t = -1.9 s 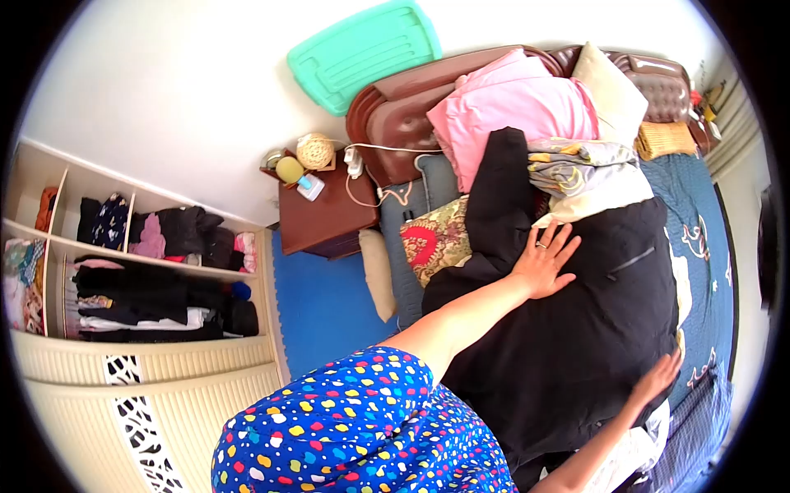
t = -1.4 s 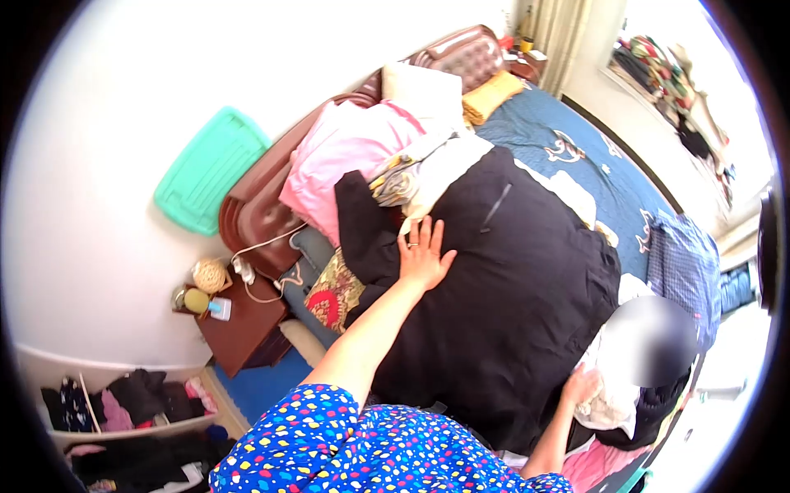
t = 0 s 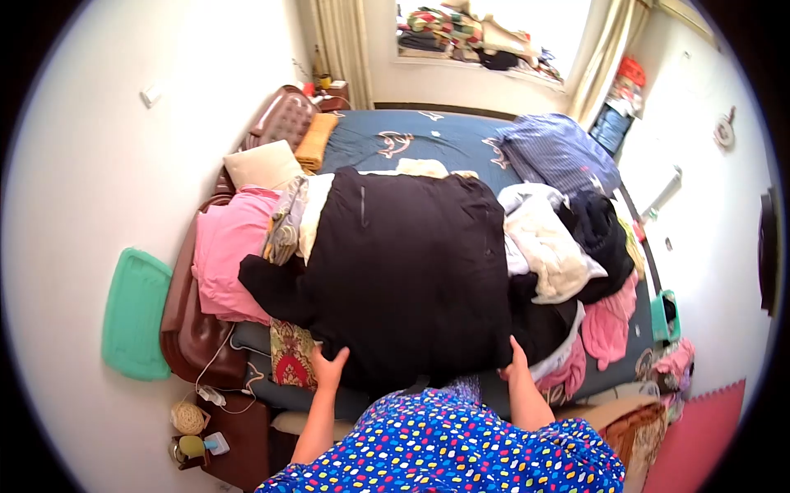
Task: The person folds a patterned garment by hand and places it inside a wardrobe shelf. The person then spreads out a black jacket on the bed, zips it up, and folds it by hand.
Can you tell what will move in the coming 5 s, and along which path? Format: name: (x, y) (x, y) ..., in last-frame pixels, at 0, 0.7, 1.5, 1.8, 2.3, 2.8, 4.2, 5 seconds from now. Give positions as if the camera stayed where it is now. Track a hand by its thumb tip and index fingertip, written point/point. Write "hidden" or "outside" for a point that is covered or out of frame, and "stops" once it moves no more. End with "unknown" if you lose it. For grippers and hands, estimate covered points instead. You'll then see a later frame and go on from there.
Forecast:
black hooded jacket: (407, 281) (408, 279) (415, 290) (413, 297) (436, 308) (458, 325) (425, 292) (416, 251)
left hand: (347, 349)/(323, 339) (347, 370)/(328, 358) (377, 386)/(397, 382) (401, 411)/(428, 400) (403, 440)/(435, 425) (441, 459)/(446, 438) (439, 400)/(449, 386) (419, 366)/(426, 353)
right hand: (515, 333)/(502, 338) (474, 353)/(485, 352) (482, 405)/(478, 402) (457, 395)/(450, 396) (464, 440)/(448, 444) (503, 467)/(506, 415) (456, 486)/(449, 458) (461, 276)/(461, 259)

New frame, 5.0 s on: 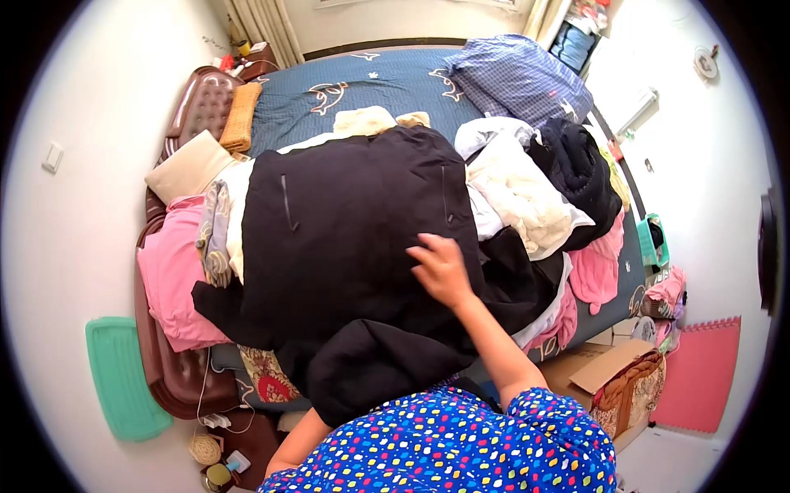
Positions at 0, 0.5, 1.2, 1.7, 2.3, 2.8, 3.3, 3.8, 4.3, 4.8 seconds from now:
black hooded jacket: (358, 253) (371, 259) (328, 311) (335, 305) (344, 307) (336, 304) (336, 289) (334, 288) (344, 295) (342, 312)
left hand: (388, 391)/(393, 373) (408, 396)/(414, 380) (396, 437)/(404, 422) (373, 407)/(377, 390) (258, 335)/(263, 323) (252, 318)/(240, 306) (312, 358)/(306, 341) (242, 338)/(226, 340) (251, 336)/(244, 341) (200, 340)/(199, 333)
right hand: (420, 269)/(416, 251) (516, 316)/(492, 313) (379, 337)/(352, 312) (430, 327)/(421, 318) (450, 335)/(440, 323) (430, 327)/(421, 313) (406, 296)/(405, 270) (404, 370)/(413, 387) (429, 338)/(427, 327) (449, 342)/(434, 335)

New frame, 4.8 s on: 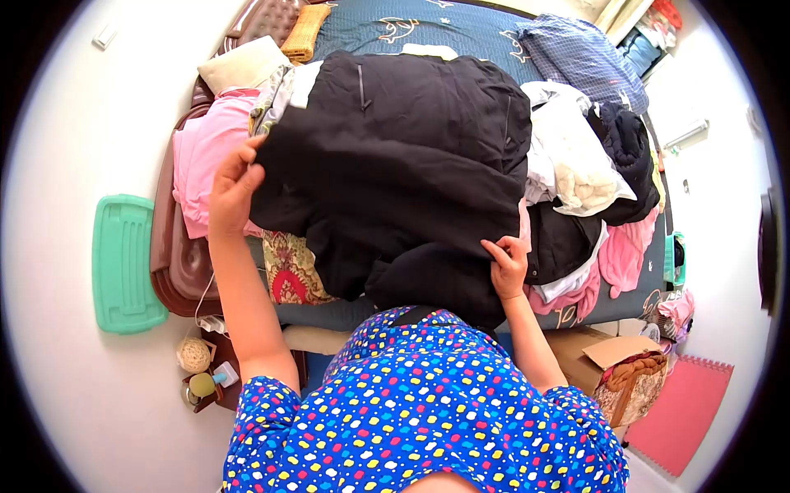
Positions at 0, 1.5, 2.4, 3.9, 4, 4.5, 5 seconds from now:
black hooded jacket: (413, 179) (392, 174) (406, 174) (416, 176) (415, 173) (422, 169) (428, 169)
left hand: (247, 171)/(247, 166) (213, 228)/(220, 205) (405, 232)/(407, 219) (291, 194)/(286, 199) (292, 185)/(272, 189) (389, 173)/(361, 164) (384, 213)/(395, 179)
right hand: (498, 257)/(486, 243) (352, 224)/(332, 196) (395, 279)/(382, 261) (530, 197)/(536, 191) (528, 187)/(539, 173) (461, 181)/(466, 173) (461, 217)/(463, 189)

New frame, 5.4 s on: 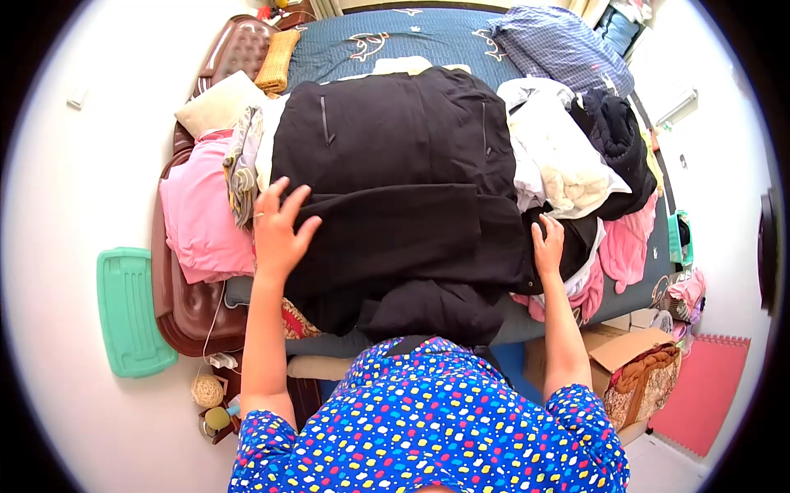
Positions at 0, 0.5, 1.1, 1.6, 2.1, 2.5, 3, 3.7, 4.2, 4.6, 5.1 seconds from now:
black hooded jacket: (397, 197) (392, 197) (387, 228) (388, 234) (394, 206) (438, 184) (436, 186) (457, 182) (453, 184) (446, 186) (440, 195)
left hand: (315, 219)/(305, 190) (289, 277)/(280, 254) (304, 265)/(288, 250) (302, 264)/(290, 239) (305, 284)/(296, 242) (446, 256)/(456, 210) (312, 115)/(301, 126) (454, 109)/(439, 89) (444, 125)/(432, 106) (448, 231)/(451, 200) (452, 230)/(454, 199)
right hand: (533, 225)/(541, 216) (444, 269)/(452, 262) (483, 396)/(481, 396) (415, 395)/(414, 381) (374, 225)/(387, 199) (478, 228)/(440, 217) (411, 239)/(414, 223) (450, 250)/(442, 240) (453, 245)/(444, 237) (457, 247)/(449, 243) (495, 249)/(497, 243)

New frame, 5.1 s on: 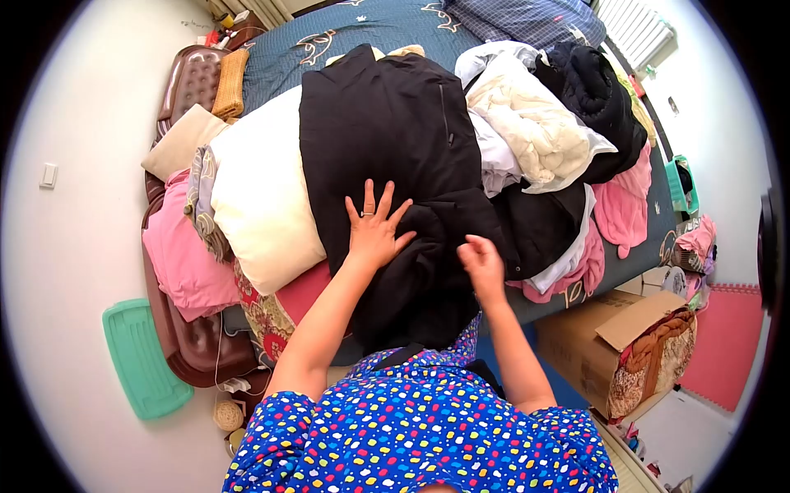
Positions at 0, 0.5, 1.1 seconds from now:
black hooded jacket: (397, 197) (399, 196) (415, 186)
left hand: (413, 233)/(409, 200) (411, 218)/(403, 193) (444, 155)/(432, 123)
right hand: (461, 248)/(466, 238) (409, 249)/(455, 218) (482, 236)/(486, 226)

